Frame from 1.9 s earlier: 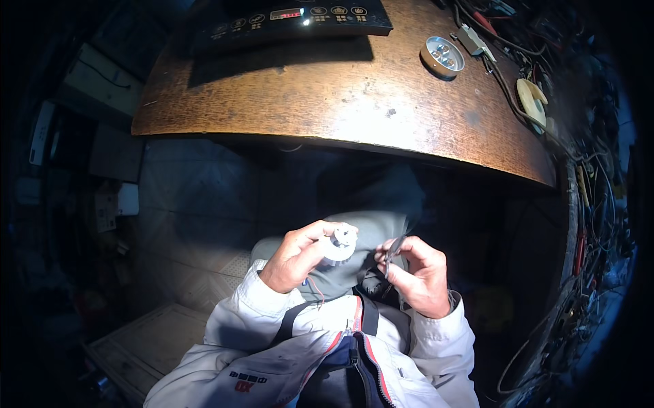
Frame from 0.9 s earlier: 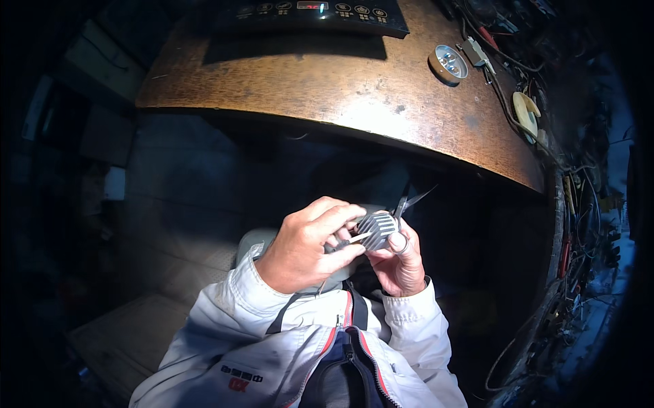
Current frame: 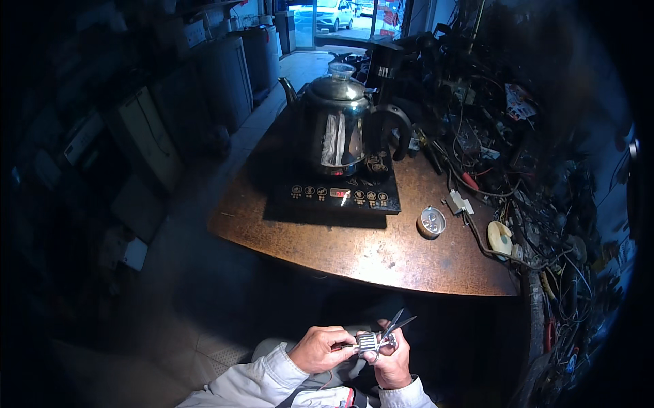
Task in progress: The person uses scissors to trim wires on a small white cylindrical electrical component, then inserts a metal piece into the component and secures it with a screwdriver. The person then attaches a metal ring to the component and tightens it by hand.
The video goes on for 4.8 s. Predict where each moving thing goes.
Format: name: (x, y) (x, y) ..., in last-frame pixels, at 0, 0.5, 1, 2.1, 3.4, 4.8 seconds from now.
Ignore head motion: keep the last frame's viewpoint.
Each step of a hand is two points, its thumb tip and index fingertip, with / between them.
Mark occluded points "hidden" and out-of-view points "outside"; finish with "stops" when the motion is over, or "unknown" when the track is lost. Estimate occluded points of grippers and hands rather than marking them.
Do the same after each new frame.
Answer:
finned aluminium cylindrical heat sink: (367, 343) (369, 336) (362, 336) (341, 330) (340, 341) (339, 347)
metal scissors: (389, 329) (392, 325) (374, 324) (398, 338) (376, 351) (375, 375)
small white round LED board: hidden hidden (382, 330) (356, 319) (357, 339) (354, 349)
white-sleeved wire with small driver circuit: (347, 347) (351, 340) hidden (325, 361) stops
left hand: (356, 351)/(356, 344) (355, 346)/(358, 335) (366, 349)/(370, 318) (343, 334)/(348, 321) (350, 347)/(360, 329) (349, 361)/(361, 344)
right hand: (362, 354)/(378, 322) (362, 348)/(386, 319) (351, 344)/(388, 312) (405, 351)/(413, 336) (371, 372)/(388, 351) (388, 393)/(389, 379)

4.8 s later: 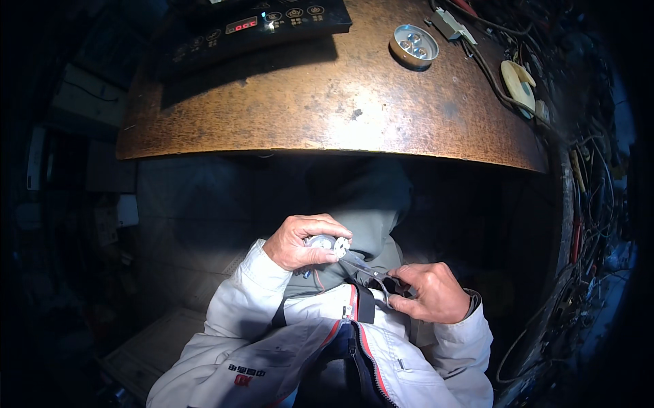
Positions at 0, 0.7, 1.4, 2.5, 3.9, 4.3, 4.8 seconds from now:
metal scissors: (375, 274) (358, 280) (354, 283) stops
right hand: (392, 298)/(392, 277) (369, 314)/(354, 294) (367, 318)/(354, 307) (365, 321)/(353, 309) (364, 314)/(354, 299) stops

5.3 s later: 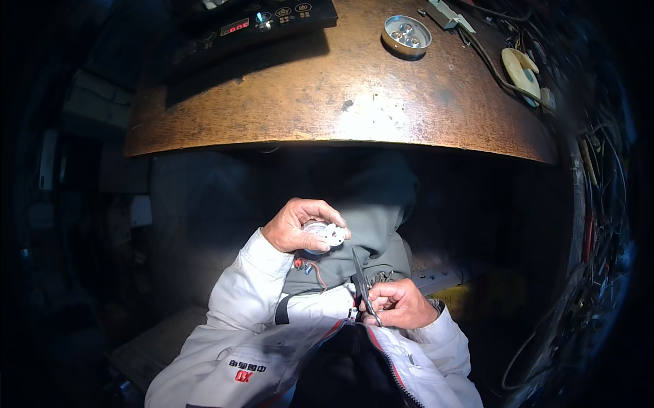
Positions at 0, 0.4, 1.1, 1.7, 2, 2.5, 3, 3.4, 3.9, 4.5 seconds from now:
finned aluminium cylindrical heat sink: (317, 236) (317, 242) (318, 243) (321, 247) (324, 247) (328, 239) (335, 226) (341, 233) stops
metal scissors: (363, 286) (358, 281) (357, 278) (359, 274) (361, 273) (379, 266) (387, 243) (373, 253) (369, 268) (368, 268)
small white round LED board: (334, 235) (337, 241) (340, 242) (344, 239) (346, 237) (345, 228) (349, 213) (353, 218) (354, 224) (354, 226)
white-sleeved wire with small driver circuit: (305, 266) (304, 266) (304, 266) (305, 268) (308, 268) (310, 267) (330, 276) (329, 280) hidden hidden
left hand: (325, 254)/(337, 224) (325, 254)/(345, 231) (326, 250)/(347, 237) (329, 239)/(355, 230) (332, 237)/(359, 229) (333, 239)/(354, 214) (360, 231)/(343, 205) (354, 234)/(346, 209) (354, 238)/(351, 212) (351, 237)/(353, 216)
right hand: (365, 322)/(358, 307) (369, 318)/(357, 305) (368, 314)/(358, 299) (368, 312)/(356, 295) (369, 310)/(356, 293) (376, 304)/(373, 284) (366, 283)/(363, 259) (366, 291)/(357, 277) (385, 304)/(359, 299) (383, 302)/(361, 300)

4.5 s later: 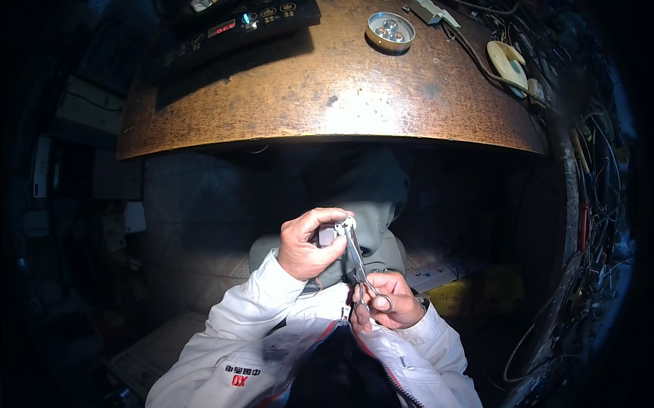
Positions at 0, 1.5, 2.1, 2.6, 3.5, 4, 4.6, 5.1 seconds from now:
finned aluminium cylindrical heat sink: (329, 237) (328, 239) (329, 241) (333, 246) (341, 232) (345, 228) (347, 231) (342, 243)
metal scissors: (361, 267) (353, 261) (354, 261) (358, 262) (453, 53) (437, 47) stops
small white round LED board: (345, 225) (346, 222) (348, 224) (341, 220) (356, 219) (358, 219) (357, 222) (435, 115)
left hand: (342, 237)/(343, 215) (341, 235)/(345, 210) (342, 236)/(346, 213) (336, 230)/(339, 206) (350, 230)/(353, 205) (353, 228)/(356, 203) (348, 220)/(357, 226) (359, 254)/(351, 219)
right hand: (377, 301)/(355, 299) (352, 291)/(358, 282) (353, 288)/(362, 277) (356, 291)/(361, 283) (470, 104)/(477, 86) (441, 146)/(448, 144) (345, 222)/(361, 213) (428, 130)/(444, 97)

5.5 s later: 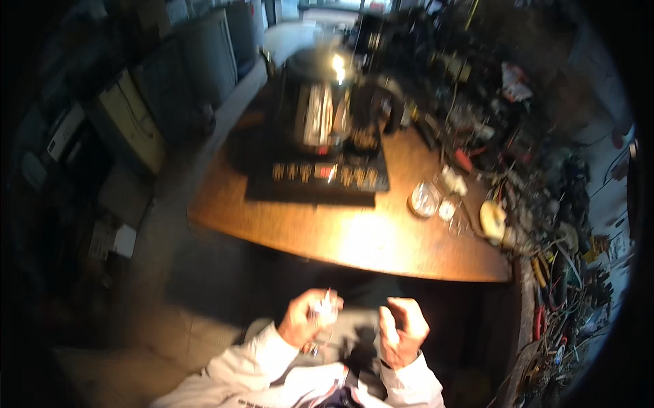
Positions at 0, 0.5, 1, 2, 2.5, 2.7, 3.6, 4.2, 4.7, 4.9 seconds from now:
finned aluminium cylindrical heat sink: (323, 310) (325, 310) (343, 312) (341, 315) (334, 306) (331, 303) (376, 240) (374, 207) (374, 205) (381, 217)
white-sleeved wire with small driver circuit: (311, 348) (328, 334) hidden hidden (340, 329) (340, 330) (399, 323) (468, 279) hidden hidden
left hand: (335, 320)/(332, 296) (340, 324)/(332, 286) (354, 322)/(350, 303) (347, 317)/(343, 302) (342, 319)/(337, 288) (335, 315)/(330, 280) (381, 259)/(380, 205) (358, 189)/(381, 194) (354, 190)/(376, 190) (394, 238)/(382, 195)
right hand: (380, 310)/(389, 304) (324, 336)/(332, 313) (340, 327)/(334, 324) (332, 329)/(331, 325) (339, 335)/(333, 329) (343, 339)/(335, 337) (398, 333)/(385, 332) (466, 288)/(461, 285) (432, 205)/(451, 189) (405, 226)/(439, 187)

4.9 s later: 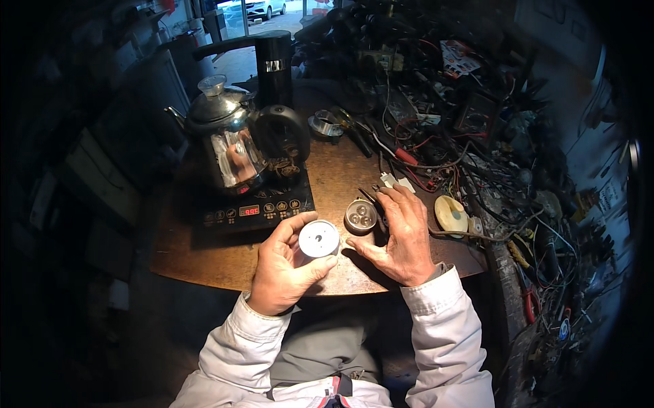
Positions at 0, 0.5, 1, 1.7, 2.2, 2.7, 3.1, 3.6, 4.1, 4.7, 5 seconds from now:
finned aluminium cylindrical heat sink: (319, 240) (322, 243) (319, 245) (318, 246) (311, 243) (312, 244) (319, 248) (326, 251) (330, 246) (337, 247) (341, 249)
small white round LED board: (392, 218) (391, 219) (390, 220) (386, 221) (383, 221) (385, 223) (390, 221) (391, 228) (386, 224) (348, 248) (348, 249)
left hand: (335, 259)/(317, 216) (334, 265)/(322, 216) (330, 264)/(318, 217) (332, 267)/(317, 219) (323, 264)/(309, 213) (325, 266)/(308, 215) (330, 270)/(317, 219) (335, 273)/(326, 223) (338, 265)/(327, 216) (335, 265)/(334, 220) (339, 267)/(338, 223)
right hand: (353, 241)/(380, 194) (376, 230)/(389, 194) (391, 231)/(398, 211) (387, 231)/(396, 213) (379, 230)/(391, 204) (381, 230)/(389, 212) (386, 230)/(392, 216) (397, 234)/(398, 232) (391, 231)/(393, 224) (359, 243)/(357, 235) (357, 245)/(356, 235)

